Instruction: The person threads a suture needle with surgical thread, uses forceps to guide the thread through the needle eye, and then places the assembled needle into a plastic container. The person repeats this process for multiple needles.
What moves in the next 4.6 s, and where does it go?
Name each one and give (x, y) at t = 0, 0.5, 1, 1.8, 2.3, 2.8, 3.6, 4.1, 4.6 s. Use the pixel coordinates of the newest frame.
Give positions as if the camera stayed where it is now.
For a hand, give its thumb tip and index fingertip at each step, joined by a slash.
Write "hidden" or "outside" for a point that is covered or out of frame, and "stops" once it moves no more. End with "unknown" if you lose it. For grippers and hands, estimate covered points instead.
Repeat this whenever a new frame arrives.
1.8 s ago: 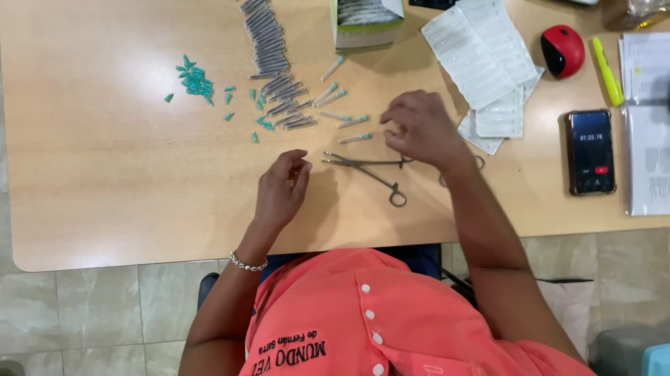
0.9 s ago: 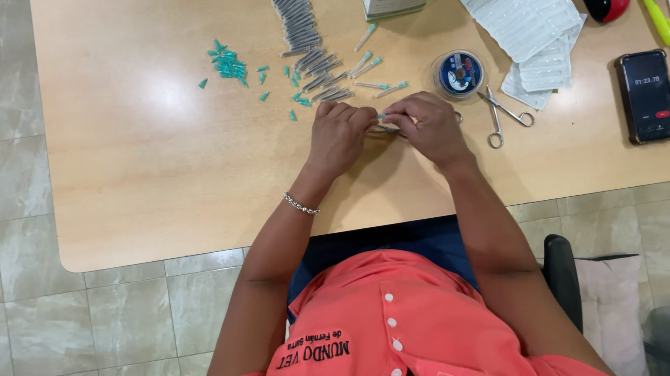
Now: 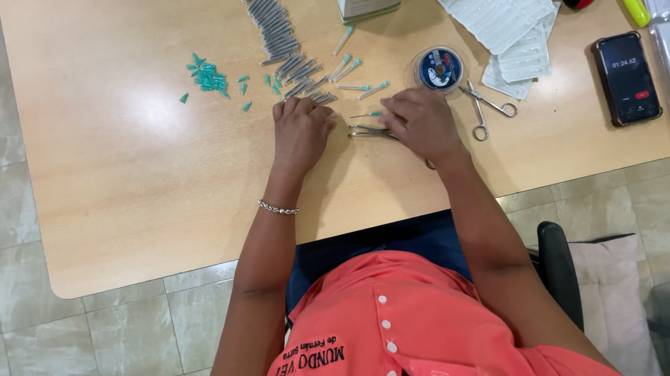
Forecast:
steel forceps: (379, 133) (419, 113) (428, 109) stops
round thread spool: (439, 69) (439, 69) (442, 67) (374, 88) (400, 64) (401, 56) (462, 12) (463, 18) (468, 14)
length of thin dark thread: hidden hidden hidden hidden (370, 100) (342, 76) (261, 86) (238, 99) (236, 107)
left hand: (334, 124)/(329, 114) (338, 119)/(330, 112) (339, 116)/(332, 111) (368, 111)/(330, 71) (363, 103)/(357, 95) (299, 82)/(298, 91) (99, 127)/(101, 127) (43, 158)/(44, 160) (32, 182)/(33, 180)
right hand: (382, 116)/(385, 104) (411, 114)/(410, 97) (419, 80)/(456, 42) (401, 54)/(361, 58) (402, 63)/(392, 61) (421, 50)/(403, 36) (448, 28)/(440, 18) (442, 34)/(455, 24) (445, 29)/(462, 16)

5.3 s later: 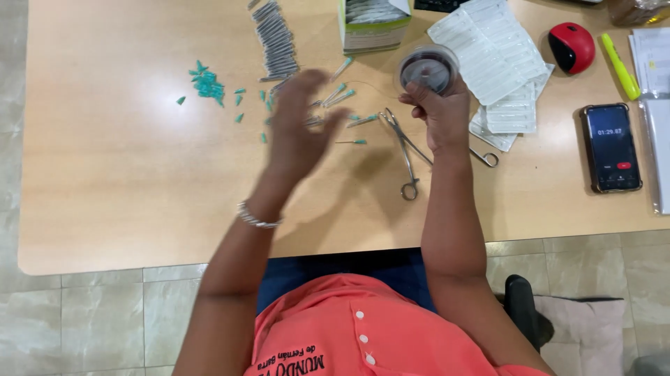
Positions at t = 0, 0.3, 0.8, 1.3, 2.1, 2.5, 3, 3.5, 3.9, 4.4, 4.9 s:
steel forceps: (407, 148) (407, 148) (407, 148) (407, 148) (407, 148) (407, 148) (407, 148) (407, 148) (405, 127) (377, 112) (377, 112)
small steel scissors: (482, 157) (482, 157) (482, 157) (482, 157) (485, 150) (422, 130) (461, 140) (477, 142) stops
needle with green hub: (357, 142) (357, 142) (357, 142) (357, 142) (357, 142) (357, 142) (357, 142) (357, 142) (357, 142) (357, 142) (337, 128)
length of thin dark thread: (361, 82) (289, 140) (309, 131) (308, 138) (307, 138) (307, 136) (313, 128) (321, 119) (323, 123) (322, 119) (328, 114)
left hand: (346, 108)/(327, 78) (392, 111)/(390, 107) (391, 116)/(390, 111) (390, 117)/(389, 112) (388, 115)/(386, 112) (389, 114)/(387, 110) (359, 87)/(357, 84) (279, 92)/(285, 90) (294, 101)/(300, 98) (321, 121)/(325, 124) (357, 152)/(358, 142)
right hand: (407, 83)/(423, 75) (413, 84)/(441, 69) (418, 85)/(451, 81) (457, 154)/(479, 136) (467, 171)/(478, 166) (414, 135)/(418, 149) (460, 163)/(474, 151) (424, 143)/(430, 136) (403, 130)/(401, 123) (325, 124)/(328, 117) (582, 39)/(575, 58)

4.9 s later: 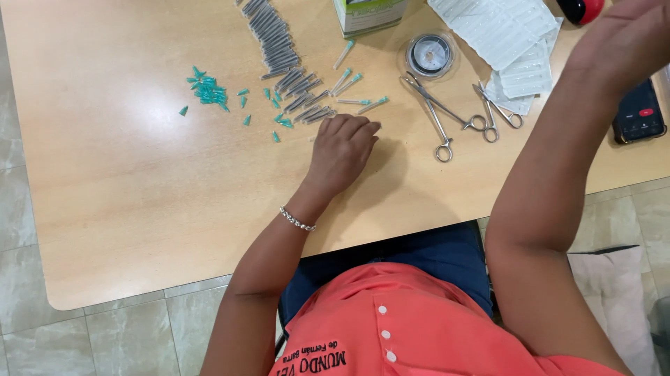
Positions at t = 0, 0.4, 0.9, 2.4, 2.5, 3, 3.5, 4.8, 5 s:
needle with green hub: (344, 114) (326, 103) (304, 90) (304, 91) (304, 91) (305, 91) (304, 91) (329, 99) (350, 119)
length of thin dark thread: (344, 101) (346, 96) (349, 91) (360, 151) (360, 151) (359, 151) (362, 153) (359, 161) (363, 162)
left hand: (376, 136)/(376, 126) (378, 127)/(381, 123) (301, 93)/(303, 84) (298, 92)/(296, 91) (299, 93)/(297, 92) (301, 93)/(299, 91) (299, 92)/(296, 91) (329, 104)/(326, 99) (354, 121)/(350, 115)
right hand: outside/(599, 2) (414, 37)/(414, 36) (358, 87)/(357, 81) (341, 112)/(346, 108) (341, 111)/(347, 109) (340, 109)/(345, 107) (331, 111)/(335, 94) (341, 102)/(341, 94) (344, 102)/(345, 100)

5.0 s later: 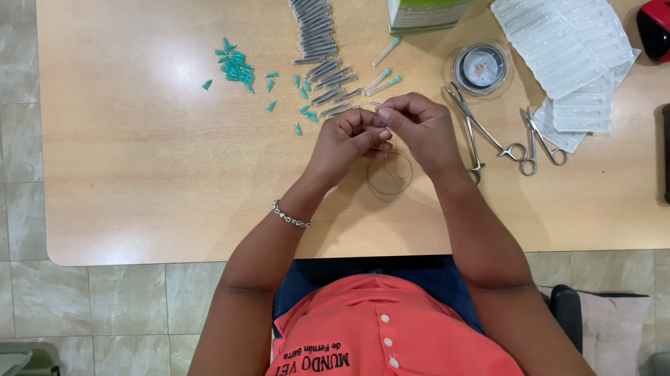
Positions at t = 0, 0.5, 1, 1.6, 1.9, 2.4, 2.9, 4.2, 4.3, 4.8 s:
needle with green hub: (384, 129) (375, 121) (379, 136) (380, 124) (380, 125) (380, 124) (380, 125) (354, 107) (338, 99) (341, 88)
length of thin dark thread: (388, 178) (397, 166) (397, 171) (390, 171) (402, 61) (406, 60) (406, 59) (416, 64) (411, 62) (382, 69)
left hand: (388, 131)/(385, 124) (377, 123)/(378, 114) (383, 130)/(383, 122) (381, 125)/(381, 118) (382, 128)/(382, 120) (382, 125)/(381, 119) (382, 127)/(382, 120) (347, 102)/(350, 96) (329, 90)/(332, 85) (330, 89)/(328, 84)
right hand: (382, 110)/(383, 108) (596, 52)/(590, 51) (378, 115)/(376, 108) (402, 96)/(402, 94) (398, 98)/(400, 97) (394, 102)/(394, 102) (391, 103)/(390, 106) (383, 141)/(379, 124) (400, 161)/(399, 146) (471, 181)/(504, 151)

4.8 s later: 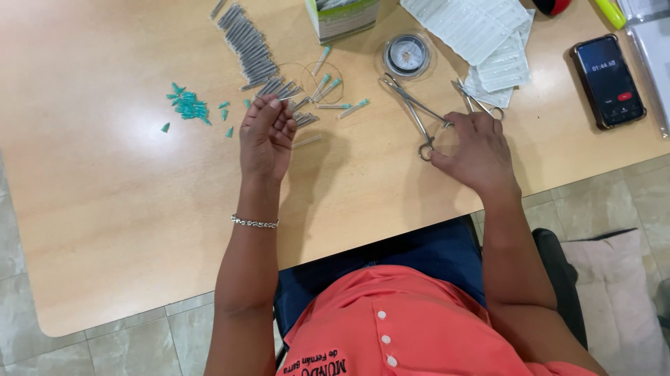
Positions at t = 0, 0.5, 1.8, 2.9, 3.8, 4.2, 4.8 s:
steel forceps: (420, 112) (419, 113) (303, 138) (286, 124) stops
needle with green hub: (286, 98) (292, 92) (257, 88) stops
length of thin dark thread: (317, 73) (318, 73) (308, 83) (303, 75) stops
left hand: (276, 102)/(273, 97) (282, 100)/(278, 98) (257, 96)/(258, 99) (259, 94)/(262, 91) (264, 95)/(267, 91) stops
right hand: (426, 152)/(447, 119) (437, 150)/(451, 128) (314, 193)/(318, 171) (302, 176)/(318, 169) (304, 175)/(324, 171) (306, 175)/(322, 174) (299, 167)/(328, 154)

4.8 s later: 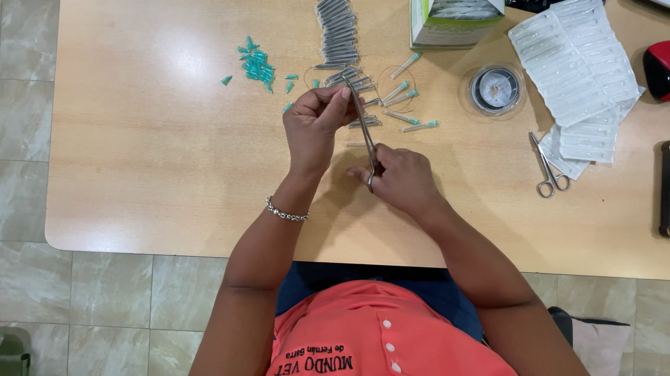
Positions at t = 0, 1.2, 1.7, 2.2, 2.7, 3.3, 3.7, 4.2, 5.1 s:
steel forceps: (365, 131) (460, 192) (443, 201) stops
needle with green hub: (348, 86) (367, 94) (388, 126) (392, 130) (196, 50) (260, 67) (296, 77) stops
length of thin dark thread: (396, 81) (397, 93) (404, 91) (397, 93) hidden hidden hidden (453, 102) (444, 88)
left hand: (346, 90)/(348, 90) (352, 98)/(363, 87) (376, 121)/(388, 119) (383, 124)/(392, 125) (192, 53)/(200, 47) (343, 91)/(339, 80) (405, 132)/(403, 135) (374, 112)/(368, 93) (391, 134)/(383, 112)
right hand: (349, 170)/(381, 167) (487, 222)/(485, 177) (417, 164)/(427, 146) (427, 134)/(427, 137) outside (418, 105)/(422, 108) (404, 132)/(412, 128) (408, 120)/(410, 117) (405, 108)/(403, 112)

